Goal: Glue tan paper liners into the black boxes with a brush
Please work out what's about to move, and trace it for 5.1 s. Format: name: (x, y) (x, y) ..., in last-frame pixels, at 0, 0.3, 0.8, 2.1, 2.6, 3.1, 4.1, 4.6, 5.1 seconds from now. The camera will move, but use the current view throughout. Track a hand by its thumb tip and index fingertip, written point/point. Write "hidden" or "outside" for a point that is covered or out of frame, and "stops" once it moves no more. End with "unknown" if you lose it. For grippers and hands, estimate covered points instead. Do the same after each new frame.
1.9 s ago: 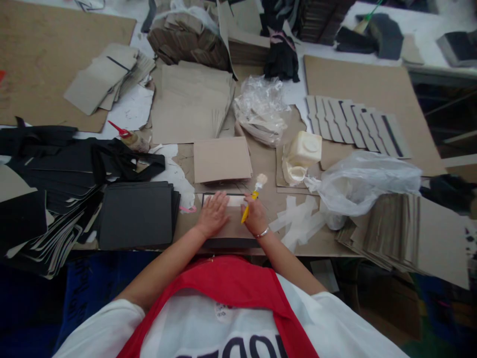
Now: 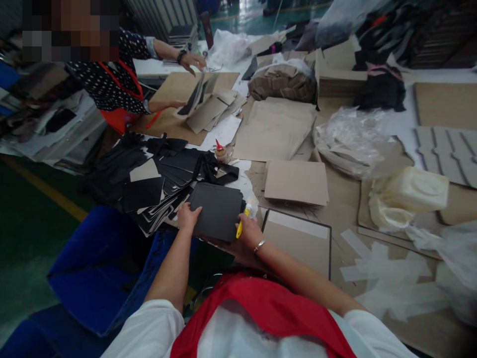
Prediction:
yellow-handled glue brush: (244, 219) (251, 216) (348, 264) (305, 228) (357, 278) (304, 177) (354, 202) (345, 200) hidden
black panel: (215, 211) (215, 213) (293, 247) (298, 247) stops
tan paper liner: (296, 181) (296, 181) (296, 181) (296, 181) (296, 181) (296, 181) (296, 181) (298, 182) (309, 173)
left hand: (200, 207)/(192, 204) (197, 209)/(193, 211) (267, 231)/(263, 228) (299, 277)/(306, 271) (300, 280)/(306, 271) (313, 214)/(311, 197) (302, 204)/(304, 194) (304, 191)/(304, 191) (301, 190)/(292, 187)
right hand: (239, 225)/(238, 220) (245, 222)/(244, 218) (333, 261)/(332, 257) (302, 225)/(299, 226) (352, 269)/(348, 273) (301, 174)/(300, 177) (348, 195)/(346, 200) (336, 197)/(335, 194) unknown

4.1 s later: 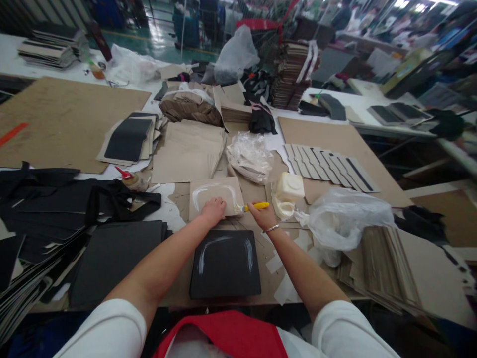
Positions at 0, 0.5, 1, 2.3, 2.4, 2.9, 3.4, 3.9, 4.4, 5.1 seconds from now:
yellow-handled glue brush: (255, 207) (251, 206) hidden (264, 251) (261, 253) (261, 250) (260, 250) (250, 239) (248, 243) (281, 245)
tan paper liner: (216, 198) (217, 197) (215, 191) (226, 255) stops
left hand: (224, 217)/(223, 207) (219, 207)/(220, 206) (204, 213)/(197, 211) (197, 265)/(194, 274) (197, 265)/(194, 274) (197, 265)/(194, 273) (196, 263)/(192, 273) (217, 274)/(221, 262) (219, 277)/(221, 261) (221, 276)/(221, 260)

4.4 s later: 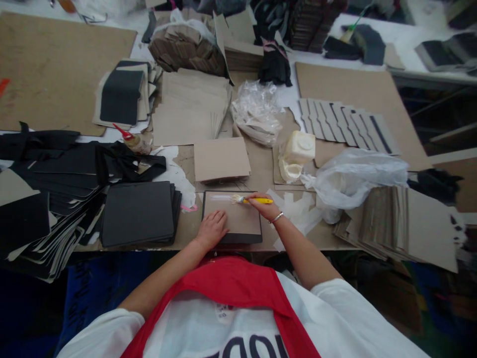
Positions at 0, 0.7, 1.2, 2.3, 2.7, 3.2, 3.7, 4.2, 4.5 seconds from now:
yellow-handled glue brush: (253, 200) (285, 204) (281, 206) (257, 188) (257, 188) (248, 198) (265, 203) (208, 211) (178, 213)
white strip: hidden (278, 198) (269, 203) (228, 196) (228, 196) (234, 196) (229, 197) stops
left hand: (226, 229)/(228, 216) (228, 228)/(228, 216) (252, 214)/(244, 200) (212, 198)/(208, 206) (213, 198)/(209, 205) (229, 212)/(228, 198) (143, 211)/(125, 204) (121, 218)/(100, 216) (100, 223)/(95, 222)
right hand: (248, 200)/(244, 200) (281, 206)/(279, 203) (273, 207)/(272, 206) (247, 193)/(249, 191) (247, 193)/(249, 191) (244, 203)/(240, 201) (251, 210)/(253, 202) (201, 222)/(200, 218) (172, 221)/(173, 216)

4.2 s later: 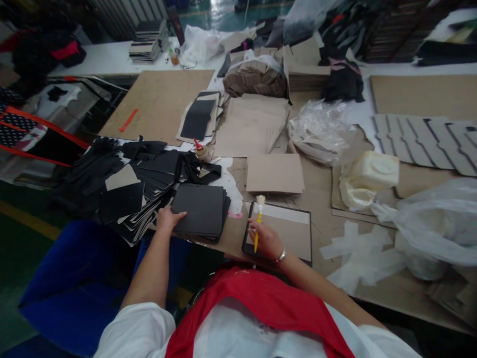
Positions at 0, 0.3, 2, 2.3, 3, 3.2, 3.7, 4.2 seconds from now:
yellow-handled glue brush: (259, 223) (229, 218) (384, 207) (396, 219) (286, 177) (267, 176) (300, 157) (332, 183)
black panel: (198, 209) (193, 210) (280, 237) stops
left hand: (185, 212)/(172, 207) (174, 212)/(170, 211) (254, 228)/(248, 220) (261, 225)/(256, 219) (283, 201)/(284, 190) (282, 201)/(282, 192) (282, 198)/(284, 191) (281, 190)/(282, 185)
right hand: (250, 231)/(249, 227) (223, 224)/(225, 219) (377, 207)/(371, 206) (390, 217)/(388, 215) (282, 175)/(280, 176) (261, 175)/(261, 177) (295, 153)/(293, 156) (324, 178)/(322, 180)

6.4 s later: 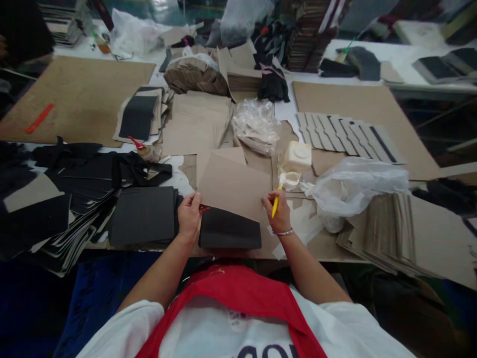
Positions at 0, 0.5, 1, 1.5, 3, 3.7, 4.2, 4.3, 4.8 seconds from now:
yellow-handled glue brush: (278, 196) (267, 215) (266, 214) (265, 214) (271, 199) (256, 202) (286, 223) (277, 231) (286, 222)
tan paper liner: (234, 186) (231, 218) stops
left hand: (201, 195)/(200, 194) (204, 229)/(204, 236) (204, 228)/(203, 235) (206, 228)/(203, 236) (215, 226)/(217, 222) (225, 231)/(228, 226) (227, 232)/(228, 226) (227, 232)/(228, 226) (254, 235)/(253, 212)
right hand: (264, 198)/(269, 195) (258, 218)/(260, 216) (256, 216)/(258, 214) (257, 218)/(257, 215) (263, 200)/(265, 192) (251, 198)/(250, 201) (278, 227)/(278, 222) (271, 234)/(272, 229) (272, 225)/(276, 220)

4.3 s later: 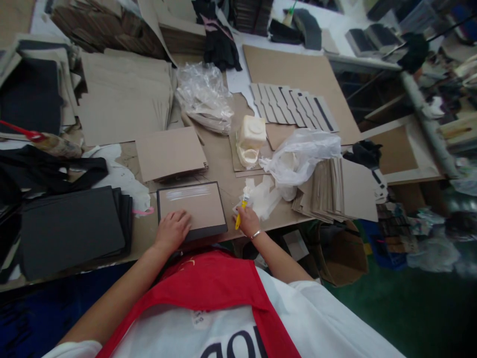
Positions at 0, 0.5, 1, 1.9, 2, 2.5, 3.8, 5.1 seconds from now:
yellow-handled glue brush: (241, 211) (245, 202) (223, 189) (221, 181) (220, 181) (207, 194) (225, 191) (225, 193)
black panel: (72, 231) (72, 231) (72, 231) (72, 231) (72, 231) (72, 231) (84, 223) (66, 234)
white strip: (238, 209) (231, 213) (197, 210) (188, 191) stops
left hand: (189, 224)/(191, 217) (216, 222)/(212, 198) (197, 216)/(196, 217) (164, 193)/(163, 198) (163, 194)/(162, 199) (199, 217)/(194, 196) (34, 238)/(16, 239) outside
right hand: (236, 215)/(238, 209) (233, 208)/(236, 202) (212, 194)/(216, 191) (210, 185)/(213, 182) (211, 185)/(213, 182) (204, 203)/(198, 198) (223, 200)/(216, 191) (218, 198)/(216, 190)

